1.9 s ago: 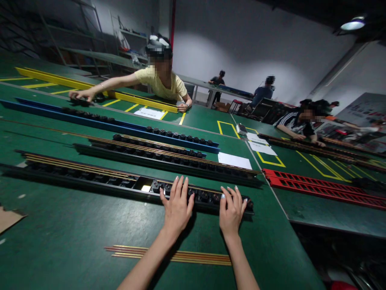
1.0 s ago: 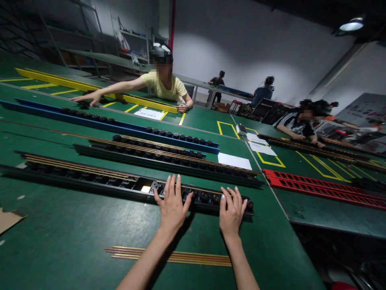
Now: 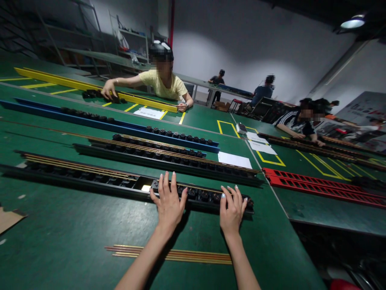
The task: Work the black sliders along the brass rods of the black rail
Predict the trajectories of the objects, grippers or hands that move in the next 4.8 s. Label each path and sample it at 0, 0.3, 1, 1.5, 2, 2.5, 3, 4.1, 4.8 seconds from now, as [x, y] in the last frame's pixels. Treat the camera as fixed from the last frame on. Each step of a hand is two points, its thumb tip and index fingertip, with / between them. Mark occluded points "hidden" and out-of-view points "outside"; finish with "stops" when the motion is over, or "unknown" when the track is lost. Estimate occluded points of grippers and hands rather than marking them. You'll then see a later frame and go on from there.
left hand: [183, 188]/[174, 174] [182, 188]/[172, 173] [186, 190]/[183, 175] [189, 193]/[187, 176] [191, 195]/[190, 178] [194, 196]/[193, 180] [196, 198]/[196, 181] [198, 201]/[199, 184] [201, 204]/[201, 186]

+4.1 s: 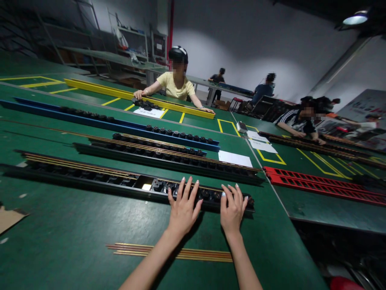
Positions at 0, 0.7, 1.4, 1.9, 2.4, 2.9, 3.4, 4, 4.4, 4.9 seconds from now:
left hand: [198, 199]/[199, 182] [200, 202]/[201, 184] [203, 204]/[204, 185] [208, 205]/[207, 186] [213, 209]/[210, 188] [213, 209]/[210, 188] [211, 208]/[208, 186] [204, 204]/[203, 185] [203, 203]/[202, 184] [202, 202]/[200, 183]

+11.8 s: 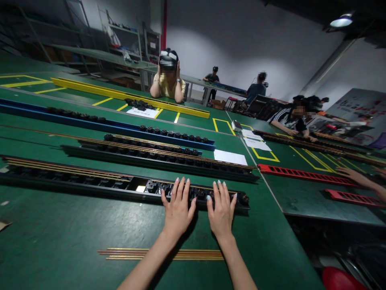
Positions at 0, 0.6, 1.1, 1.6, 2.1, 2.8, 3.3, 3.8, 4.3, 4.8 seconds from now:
right hand: [211, 198]/[215, 183] [207, 199]/[213, 183] [207, 199]/[212, 183] [205, 198]/[211, 183] [203, 200]/[208, 183] [201, 201]/[200, 184] [200, 202]/[199, 185] [197, 206]/[195, 188] stops

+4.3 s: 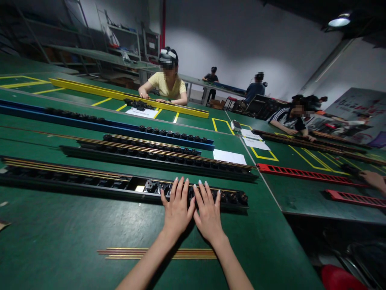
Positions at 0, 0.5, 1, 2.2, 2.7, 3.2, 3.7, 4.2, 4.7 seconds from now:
right hand: [197, 205]/[194, 187] [197, 205]/[194, 187] [197, 205]/[194, 187] [200, 202]/[202, 184] [202, 200]/[208, 182] [202, 200]/[211, 182] [202, 200]/[214, 182] [202, 200]/[216, 181] [203, 200]/[225, 181]

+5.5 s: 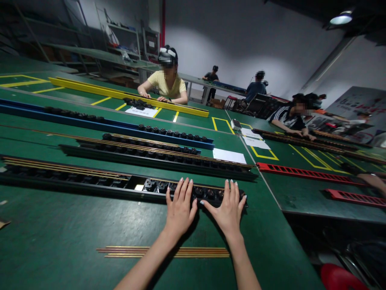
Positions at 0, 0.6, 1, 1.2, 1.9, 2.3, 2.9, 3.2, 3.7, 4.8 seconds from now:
right hand: [204, 200]/[228, 181] [203, 200]/[228, 180] [204, 199]/[229, 180] [204, 199]/[225, 180] [204, 199]/[224, 180] [203, 200]/[218, 180] [203, 200]/[217, 181] unknown

